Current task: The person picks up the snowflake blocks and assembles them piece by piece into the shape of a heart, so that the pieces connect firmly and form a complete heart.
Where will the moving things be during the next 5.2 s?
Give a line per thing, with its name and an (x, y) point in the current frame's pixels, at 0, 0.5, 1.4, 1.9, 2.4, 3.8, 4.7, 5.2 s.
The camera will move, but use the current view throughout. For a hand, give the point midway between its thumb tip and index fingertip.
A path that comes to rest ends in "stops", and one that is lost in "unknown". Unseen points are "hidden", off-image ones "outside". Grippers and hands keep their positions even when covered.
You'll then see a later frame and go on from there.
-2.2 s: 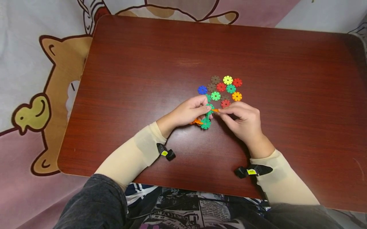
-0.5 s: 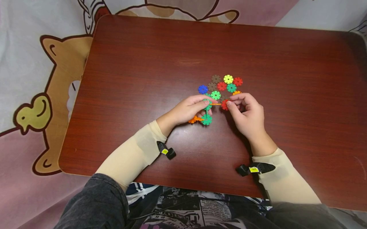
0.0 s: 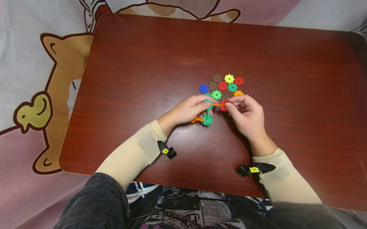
chain of linked snowflake blocks: (206, 115) (205, 117) (205, 118) (206, 117) (205, 116) (199, 122) stops
orange snowflake block: (216, 105) (216, 108) (216, 108) (217, 110) (212, 107) (203, 112) stops
red snowflake block: (224, 106) (222, 109) (221, 109) (223, 108) (219, 104) (211, 108) stops
orange snowflake block: (238, 105) (238, 105) (238, 105) (238, 105) (239, 105) (219, 110) stops
left hand: (219, 104) (219, 105) (221, 107) (220, 108) (219, 107) (213, 109) stops
right hand: (233, 103) (229, 106) (227, 106) (242, 99) (243, 104) (222, 112) stops

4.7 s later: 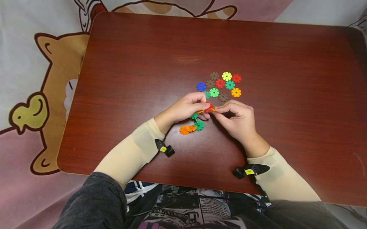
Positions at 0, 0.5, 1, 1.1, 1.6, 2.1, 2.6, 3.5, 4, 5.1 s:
orange snowflake block: (214, 110) (214, 109) (214, 104) (214, 104) (214, 103) (213, 102) (212, 104) stops
orange snowflake block: (236, 92) (236, 92) (236, 93) (234, 94) (230, 102) (223, 103) (222, 105) (222, 106) (222, 106) (218, 108)
left hand: (211, 108) (211, 107) (214, 101) (214, 101) (213, 100) (213, 99) (213, 103) stops
right hand: (218, 112) (219, 111) (238, 93) (237, 95) (234, 100) (229, 102) (227, 104) (226, 105) (227, 105) (223, 105)

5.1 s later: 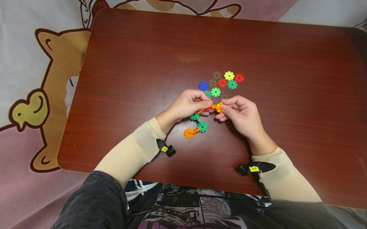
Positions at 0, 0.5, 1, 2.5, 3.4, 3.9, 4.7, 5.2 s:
chain of linked snowflake blocks: (198, 121) (195, 121) (193, 122) (192, 122) stops
orange snowflake block: (200, 111) hidden hidden hidden hidden (188, 118) stops
red snowflake block: (208, 109) (203, 103) (201, 111) (200, 110) (197, 112) stops
orange snowflake block: (214, 106) hidden hidden hidden hidden (200, 109) stops
orange snowflake block: (220, 107) (218, 108) (215, 106) (213, 107) (210, 109) stops
brown snowflake block: (224, 96) (224, 96) hidden (222, 107) (218, 109) stops
light green snowflake block: (216, 92) (216, 92) (216, 92) (216, 92) (216, 92) (216, 92) (222, 107) (226, 106)

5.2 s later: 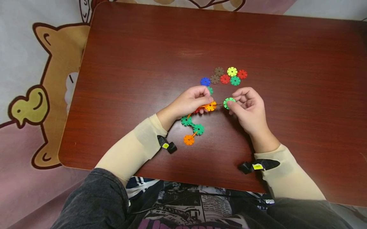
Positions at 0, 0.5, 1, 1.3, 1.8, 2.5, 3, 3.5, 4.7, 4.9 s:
chain of linked snowflake blocks: (192, 120) (192, 121) (192, 120) (193, 120) (192, 121) (192, 120) (192, 120) (193, 120) (213, 104) (216, 97)
orange snowflake block: (190, 115) hidden hidden hidden hidden hidden hidden hidden hidden (215, 95)
red snowflake block: (197, 110) (199, 110) (199, 110) (200, 110) hidden hidden hidden hidden (212, 95) (220, 89)
orange snowflake block: (202, 106) hidden hidden hidden hidden hidden hidden hidden (220, 94) (228, 88)
orange snowflake block: (210, 106) (211, 107) (211, 106) (211, 105) (211, 105) (211, 106) (210, 106) (210, 106) (230, 93) (237, 87)
brown snowflake block: (220, 105) (220, 105) (220, 104) (220, 105) (220, 105) (220, 105) (219, 105) (218, 105) (239, 93) (246, 88)
light green snowflake block: (229, 103) (229, 103) (230, 101) (229, 102) (228, 102) (227, 102) (225, 104) (225, 103) (245, 91) (252, 88)
left hand: (214, 101) (214, 102) (215, 101) (215, 102) (215, 102) (214, 102) (215, 102) (214, 101) (223, 99) (224, 107)
right hand: (235, 99) (234, 100) (235, 99) (232, 98) (232, 98) (230, 100) (230, 100) (229, 100) (253, 85) (260, 84)

